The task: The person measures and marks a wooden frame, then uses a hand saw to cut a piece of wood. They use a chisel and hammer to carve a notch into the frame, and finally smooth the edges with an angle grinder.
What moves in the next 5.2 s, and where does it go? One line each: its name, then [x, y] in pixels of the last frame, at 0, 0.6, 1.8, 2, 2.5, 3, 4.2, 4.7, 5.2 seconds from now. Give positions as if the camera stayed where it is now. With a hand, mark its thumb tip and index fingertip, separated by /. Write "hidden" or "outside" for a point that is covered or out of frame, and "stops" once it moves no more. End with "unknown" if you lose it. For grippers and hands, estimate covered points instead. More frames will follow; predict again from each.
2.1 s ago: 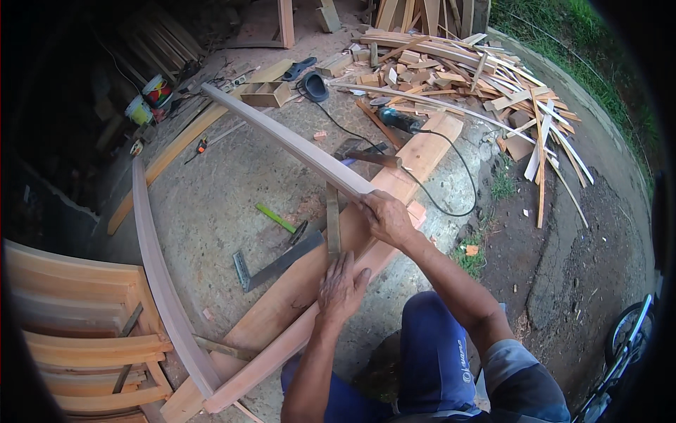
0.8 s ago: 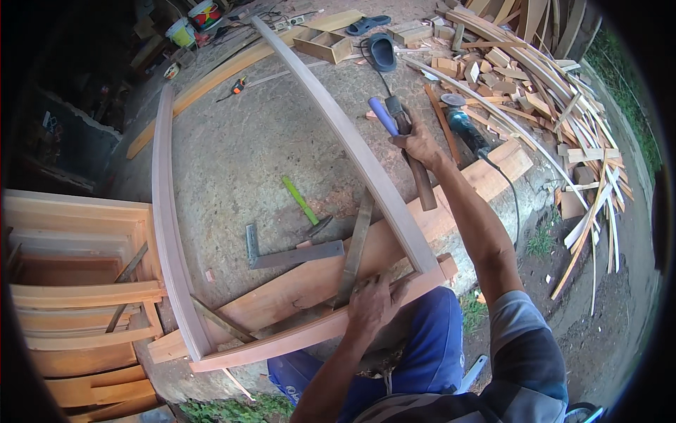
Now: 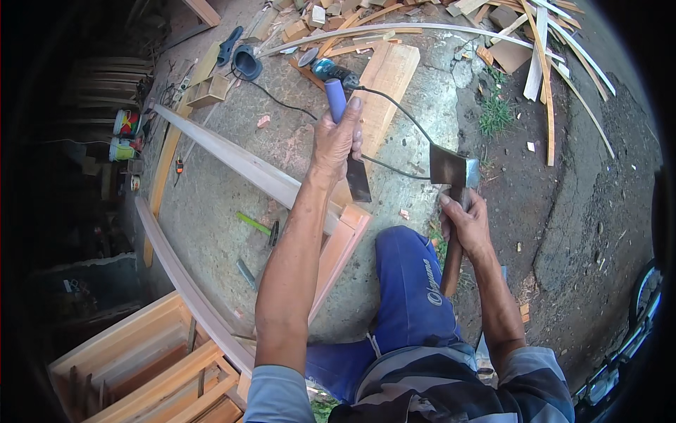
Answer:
chisel with purple handle: [346, 140] [371, 152] [379, 158] [380, 159] [376, 163] [371, 167] [250, 355] [276, 343] [259, 335]
hatchet with wooden handle: [456, 206] [465, 250] [464, 111] [465, 113] [463, 126] [475, 104] [387, 259] [358, 253] [349, 237]
left hand: [353, 103]/[354, 117] [396, 126]/[385, 140] [405, 134]/[396, 147] [405, 138]/[396, 152] [403, 138]/[394, 153] [397, 142]/[388, 157] [263, 325]/[250, 327] [295, 322]/[281, 324] [266, 312]/[259, 317]
right hand: [440, 198]/[445, 199] [443, 250]/[448, 244] [452, 112]/[455, 104] [453, 105]/[454, 98] [452, 131]/[452, 118] [455, 102]/[459, 96] [379, 260]/[388, 241] [347, 244]/[361, 227] [337, 221]/[345, 210]

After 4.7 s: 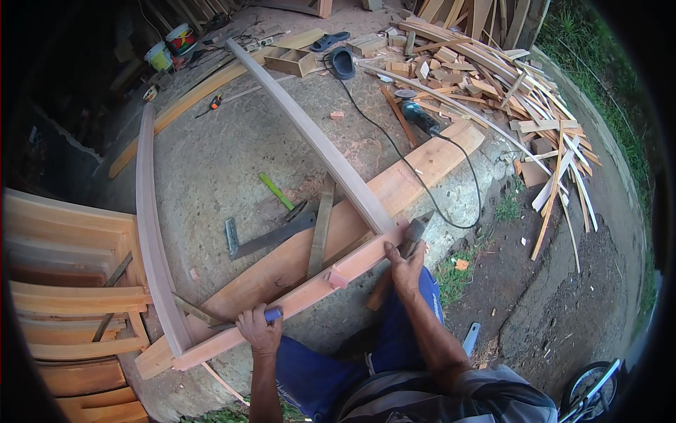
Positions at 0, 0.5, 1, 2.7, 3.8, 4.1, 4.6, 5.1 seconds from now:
chisel with purple handle: [251, 320] [249, 299] [355, 184] [383, 180] [388, 180] [385, 191] [374, 207] [379, 220]
hatchet with wooden handle: [402, 254] [401, 237] [464, 282] [471, 270] [485, 114] [452, 204] [424, 186] [422, 188]
left hand: [276, 307]/[260, 303] [262, 279]/[251, 281] [348, 151]/[352, 161] [392, 155]/[391, 176] [403, 160]/[401, 175] [403, 187]/[389, 185] [398, 205]/[388, 196] [398, 211]/[390, 199]
right hand: [387, 245]/[403, 237] [391, 221]/[397, 217] [448, 280]/[452, 277] [450, 285]/[461, 265] [451, 149]/[456, 106] [434, 204]/[439, 197] [418, 164]/[424, 157] [395, 125]/[412, 118]

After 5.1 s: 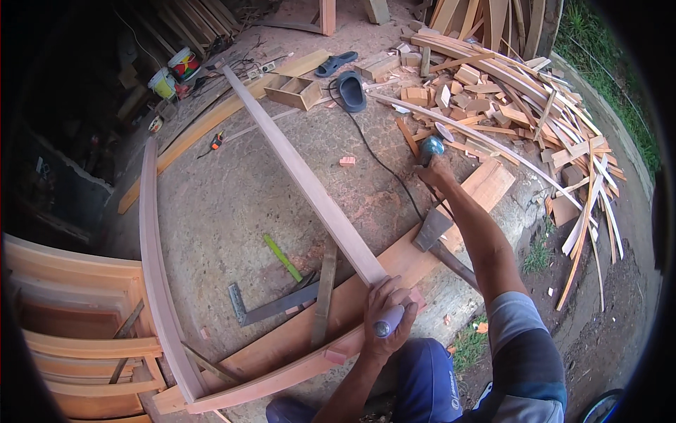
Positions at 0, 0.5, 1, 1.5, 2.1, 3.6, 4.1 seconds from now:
chisel with purple handle: [393, 316] [388, 302] [388, 285] [389, 283] [387, 290] [386, 298] [388, 288]
hatchet with wooden handle: [444, 250] [444, 250] [439, 256] [468, 271] [462, 324] [458, 320] [476, 338]
teal angle grinder: [432, 150] [414, 155] stops
left hand: [416, 304]/[407, 290] [414, 298]/[403, 284] [411, 291]/[400, 277] [410, 288]/[398, 273] [397, 267]/[396, 279] [401, 276]/[396, 298] [404, 263]/[397, 285]
right hand: [415, 171]/[434, 160] [435, 246]/[448, 234] [437, 288]/[439, 276] [497, 272]/[493, 265] [459, 344]/[469, 332] [452, 342]/[463, 319] [456, 349]/[462, 334]

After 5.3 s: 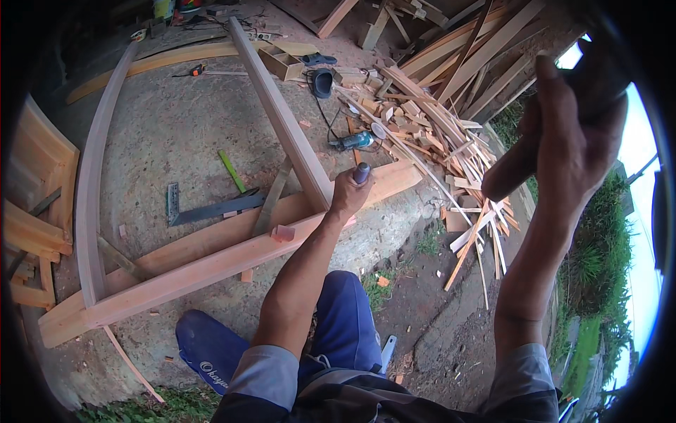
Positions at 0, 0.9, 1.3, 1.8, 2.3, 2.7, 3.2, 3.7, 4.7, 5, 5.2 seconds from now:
chisel with purple handle: [356, 184] [352, 188] [347, 193] [345, 208] [346, 195] [352, 193] [355, 194] [356, 195] [355, 199] [353, 218] [320, 163]
hatchet with wooden handle: [565, 111] [406, 160] [397, 175] [378, 188] [442, 187] [441, 201] [521, 136] [556, 138] [544, 136] [413, 214] [441, 209]
left hand: [373, 173]/[368, 181] [370, 176]/[365, 184] [366, 179]/[361, 186] [364, 189]/[358, 199] [364, 178]/[355, 194] [371, 182]/[362, 197] [373, 184]/[365, 197] [372, 187]/[364, 200] [371, 189]/[364, 201] [366, 198]/[360, 214] [310, 142]/[312, 160]
right hand: [527, 94]/[547, 73] [414, 174]/[417, 146] [403, 195]/[404, 174] [401, 205]/[394, 186] [426, 207]/[437, 183] [425, 223]/[435, 201] [463, 139]/[483, 117] [490, 124]/[502, 113] [459, 153]/[473, 126] [423, 234]/[422, 209] [420, 227]/[435, 202]

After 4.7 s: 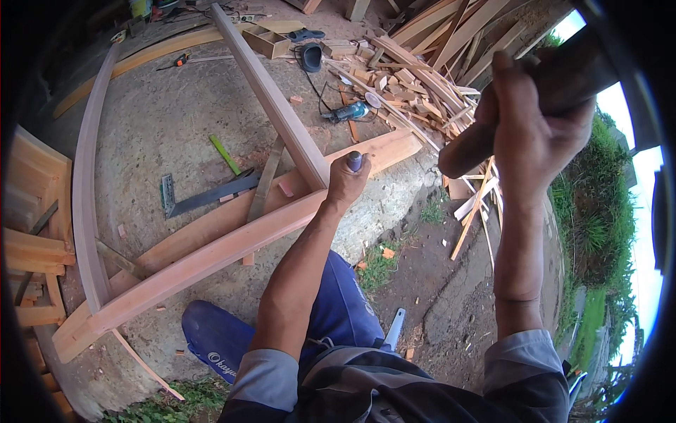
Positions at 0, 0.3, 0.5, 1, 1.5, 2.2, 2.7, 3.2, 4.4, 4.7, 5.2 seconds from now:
chisel with purple handle: [352, 170] [351, 191] [311, 136] [159, 288] [77, 371] [81, 330] [79, 330] [84, 334] [83, 326] [85, 326] [85, 348]
hatchet with wooden handle: [549, 95] [413, 182] [443, 176] [360, 267] [295, 294] [85, 300] [51, 315] [42, 323] hidden hidden [43, 335]
left hand: [368, 159]/[362, 172] [363, 169]/[358, 186] [298, 115]/[302, 133] [165, 256]/[165, 276] [53, 365]/[60, 367] [62, 331]/[69, 330] [60, 327]/[66, 326] [67, 334]/[72, 332] [66, 325]/[72, 325] [67, 325]/[73, 326] [72, 344]/[79, 344]
right hand: [458, 114]/[471, 85] [425, 202]/[423, 177] [421, 196]/[436, 168] [350, 279]/[350, 263] [291, 316]/[285, 297] [98, 318]/[91, 301] [58, 330]/[53, 313] [46, 329]/[41, 316] unknown

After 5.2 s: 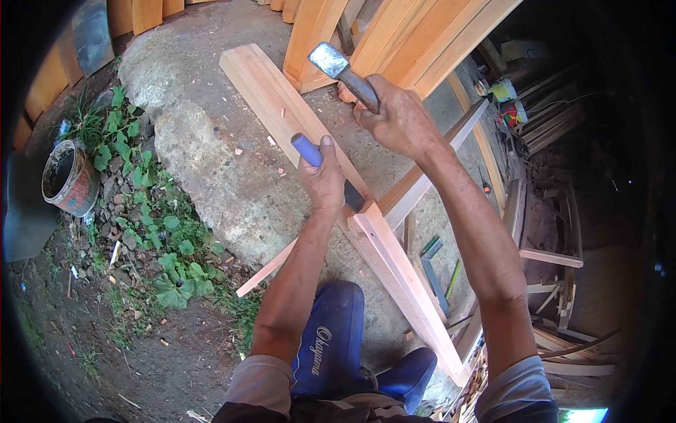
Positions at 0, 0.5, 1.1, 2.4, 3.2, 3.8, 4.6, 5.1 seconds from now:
chisel with purple handle: [327, 171] [330, 161] [333, 160] [340, 164] [339, 179] [336, 216] [411, 235] [404, 255]
hatchet with wooden handle: [361, 90] [445, 213] [408, 155] [300, 29] [366, 127] [418, 284] [412, 278] [413, 310]
left hand: [328, 142]/[329, 157] [323, 119]/[323, 136] [332, 117]/[333, 131] [340, 129]/[342, 139] [347, 147]/[345, 162] [366, 213]/[355, 203] [429, 235]/[426, 229] [431, 259]/[415, 259]
right hand: [366, 120]/[368, 106] [437, 200]/[432, 203] [390, 149]/[397, 154] [335, 52]/[325, 43] [377, 153]/[374, 137] [425, 270]/[415, 273] [421, 268]/[411, 269] [413, 297]/[418, 291]

